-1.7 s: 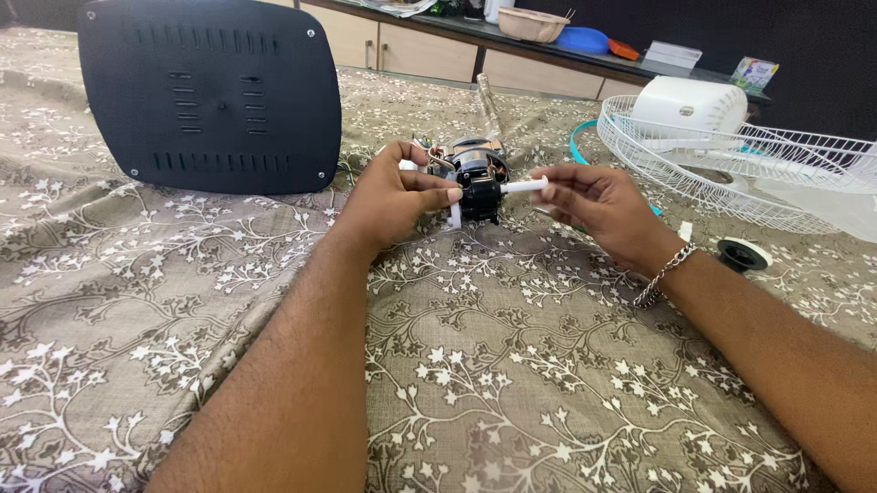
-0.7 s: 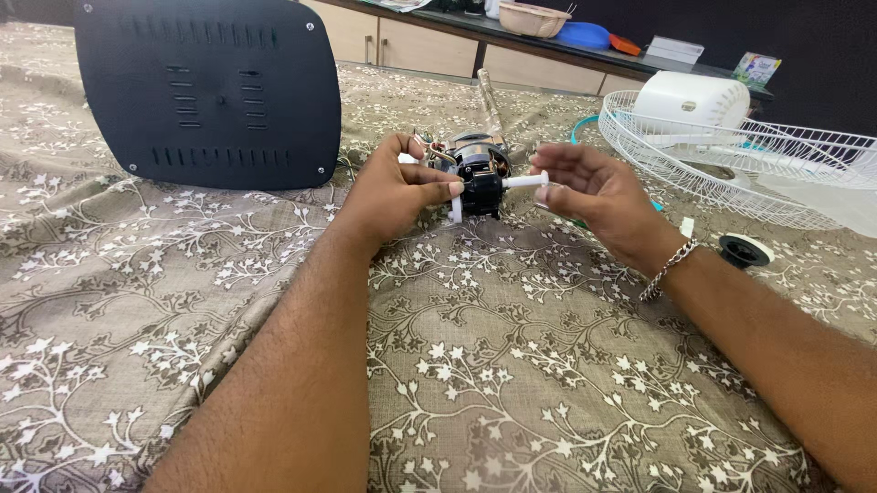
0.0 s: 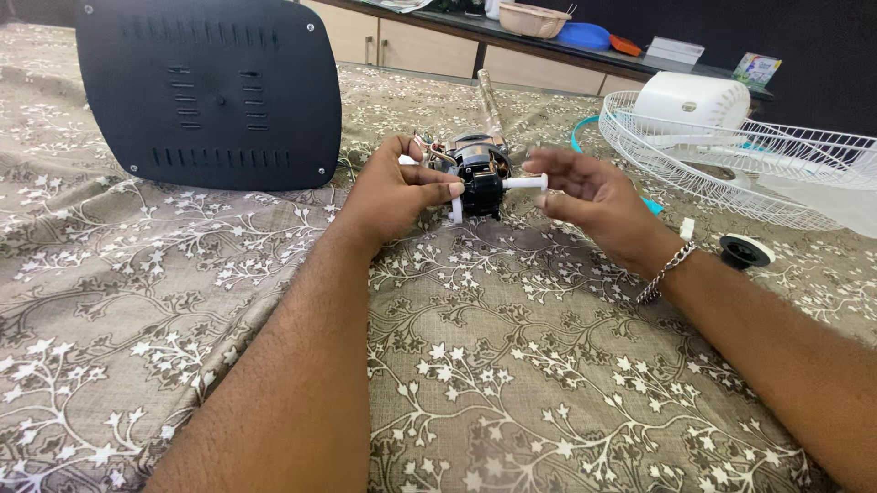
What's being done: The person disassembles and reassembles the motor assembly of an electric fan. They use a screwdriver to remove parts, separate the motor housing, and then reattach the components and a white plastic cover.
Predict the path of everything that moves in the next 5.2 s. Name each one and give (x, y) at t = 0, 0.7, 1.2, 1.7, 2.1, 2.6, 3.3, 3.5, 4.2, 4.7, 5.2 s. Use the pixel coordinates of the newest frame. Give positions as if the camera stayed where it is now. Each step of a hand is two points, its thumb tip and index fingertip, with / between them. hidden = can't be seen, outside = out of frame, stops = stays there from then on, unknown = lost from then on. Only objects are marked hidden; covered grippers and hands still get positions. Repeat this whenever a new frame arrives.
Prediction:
fan motor assembly with white plastic fittings and wires: (477, 174) (476, 174) (478, 174) (476, 173) (476, 174) (478, 174) (476, 172) (477, 174) (479, 174) (478, 168) (498, 168)
left hand: (452, 183)/(424, 157) (449, 182)/(423, 159) (454, 184)/(424, 158) (454, 184)/(422, 158) (455, 184)/(422, 156) (455, 183)/(418, 153) (448, 178)/(421, 153) (452, 176)/(424, 152) (410, 189)/(384, 127) (418, 182)/(383, 116) (465, 188)/(401, 123)
right hand: (545, 197)/(531, 164) (545, 195)/(535, 165) (549, 184)/(530, 174) (545, 188)/(530, 164) (543, 187)/(529, 166) (540, 192)/(525, 176) (533, 197)/(517, 178) (547, 187)/(535, 167) (587, 205)/(594, 198) (517, 211)/(513, 174) (576, 151)/(568, 154)

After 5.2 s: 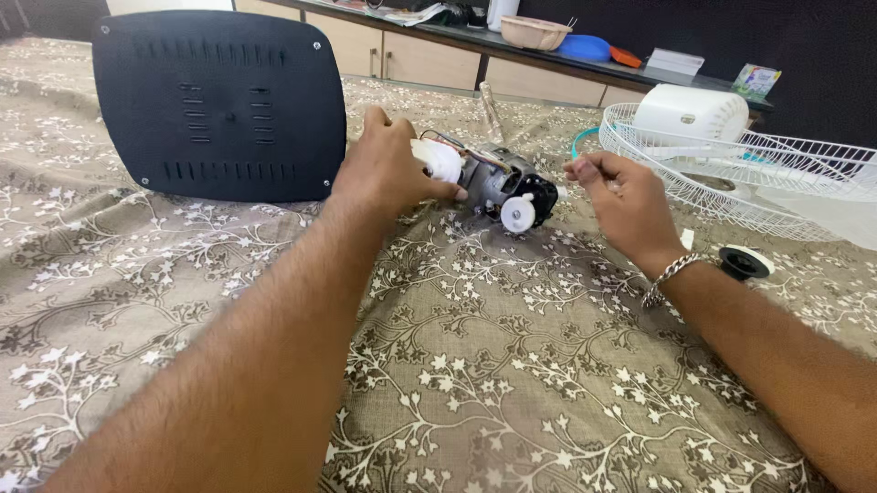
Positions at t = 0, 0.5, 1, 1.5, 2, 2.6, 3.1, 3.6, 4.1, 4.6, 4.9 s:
fan motor assembly with white plastic fittings and wires: (499, 183) (498, 188) (497, 186) (497, 186) (497, 186) (518, 175) (523, 175) (518, 177) stops
left hand: (467, 203)/(404, 140) (461, 180)/(444, 134) (478, 224)/(456, 199) (483, 218)/(457, 205) (458, 218)/(433, 168) (513, 197)/(486, 182) (527, 192)/(512, 167) (526, 222)/(499, 200) (491, 177)/(461, 175) (489, 175)/(486, 188) (495, 171)/(480, 181)
right hand: (574, 167)/(568, 170) (523, 231)/(536, 167) (514, 248)/(532, 164) (516, 253)/(525, 170) (521, 235)/(531, 166) (561, 191)/(562, 182) (565, 194)/(560, 192) (550, 204)/(559, 193) (540, 212)/(569, 184) (533, 228)/(554, 177) (532, 232)/(547, 171)

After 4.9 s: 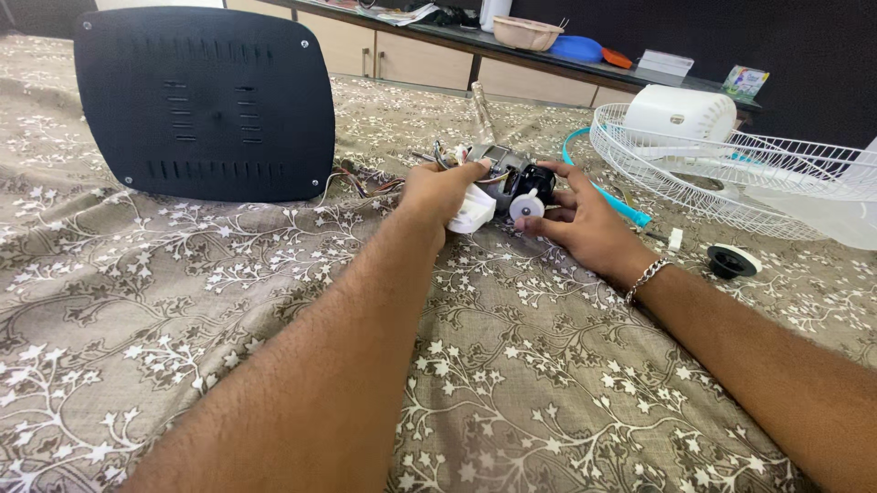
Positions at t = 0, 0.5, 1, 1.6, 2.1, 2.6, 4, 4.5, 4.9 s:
fan motor assembly with white plastic fittings and wires: (504, 177) (520, 165) (515, 174) (501, 178) (505, 178) (503, 176) (525, 176) stops
left hand: (486, 165)/(471, 176) (500, 150)/(484, 158) (479, 156)/(465, 169) (426, 151)/(433, 159) (436, 172)/(416, 158) (428, 172)/(412, 157) (499, 181)/(465, 153) (493, 187)/(454, 145) (487, 198)/(452, 141)
right hand: (522, 226)/(537, 166) (530, 213)/(553, 157) (526, 213)/(548, 169) (548, 186)/(554, 170) (566, 182)/(558, 196) (560, 183)/(554, 196) (541, 197)/(559, 184) (540, 197)/(560, 181) (538, 200)/(564, 179)

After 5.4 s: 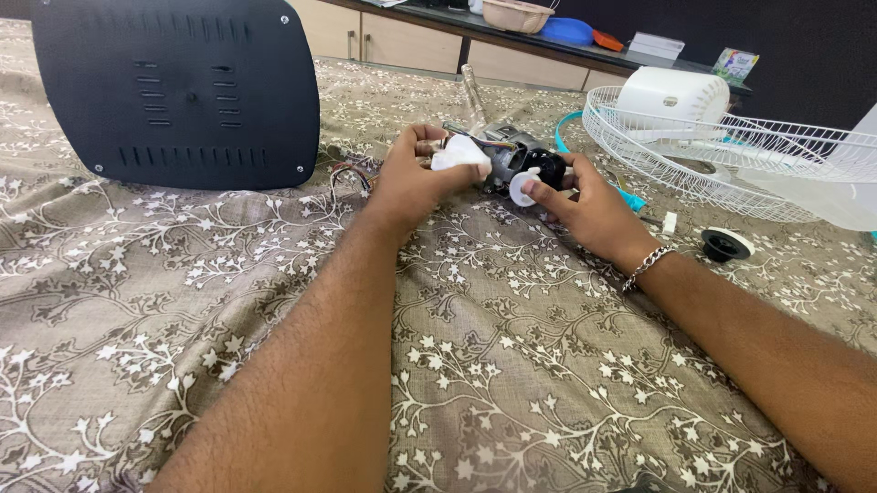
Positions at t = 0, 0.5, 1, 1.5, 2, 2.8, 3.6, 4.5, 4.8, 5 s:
fan motor assembly with white plastic fittings and wires: (511, 159) (509, 159) (502, 161) (500, 159) (510, 159) (513, 138) (527, 156) (521, 165) (513, 162) (514, 163)
left hand: (481, 172)/(443, 135) (484, 178)/(438, 139) (416, 160)/(408, 133) (425, 181)/(399, 175) (419, 122)/(399, 130) (558, 186)/(552, 170) (459, 156)/(460, 163) (537, 104)/(538, 93) (459, 96)/(465, 103) (444, 143)/(454, 140)
right hand: (529, 186)/(552, 164) (522, 194)/(550, 161) (520, 195)/(551, 163) (522, 194)/(554, 162) (535, 186)/(554, 174) (537, 184)/(539, 184) (556, 162)/(549, 183) (533, 185)/(561, 172) (534, 185)/(558, 171) (541, 176)/(555, 171)

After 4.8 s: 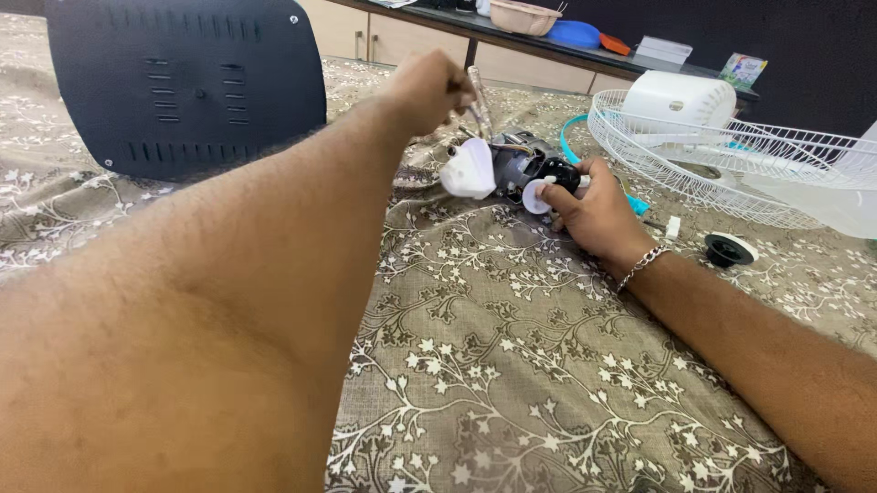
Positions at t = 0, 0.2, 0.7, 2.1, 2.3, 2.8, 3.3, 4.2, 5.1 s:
fan motor assembly with white plastic fittings and wires: (521, 167) (521, 168) (537, 152) (536, 162) (528, 159) (509, 164) stops
left hand: (468, 101)/(474, 107) (452, 148)/(462, 144) (519, 187)/(518, 183) (491, 179)/(497, 165) (505, 182)/(502, 179) (484, 172)/(498, 177) (498, 189)/(488, 183) (469, 156)/(443, 134) (462, 173)/(465, 166)
right hand: (541, 190)/(566, 176) (549, 181)/(562, 176) (566, 160)/(557, 186) (568, 160)/(574, 181) (553, 170)/(574, 177) (519, 194)/(559, 172) (519, 199)/(559, 171) (514, 206)/(558, 173) (511, 205)/(556, 170)

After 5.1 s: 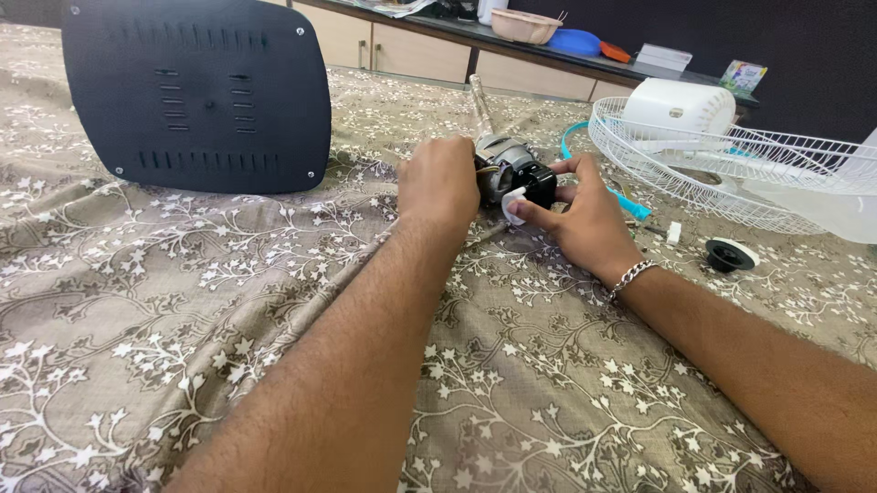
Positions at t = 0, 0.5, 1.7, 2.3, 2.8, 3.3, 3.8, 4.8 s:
left hand: (462, 175)/(465, 168) (460, 162)/(470, 162) (477, 188)/(470, 168) (478, 194)/(460, 177) (489, 198)/(460, 168) (471, 198)/(460, 180) (444, 172)/(440, 179) (471, 216)/(464, 197)
right hand: (511, 206)/(556, 172) (510, 204)/(554, 171) (514, 202)/(556, 170) (507, 206)/(552, 172) (510, 208)/(554, 173) (509, 206)/(552, 171) (497, 221)/(543, 175) (495, 229)/(511, 163)

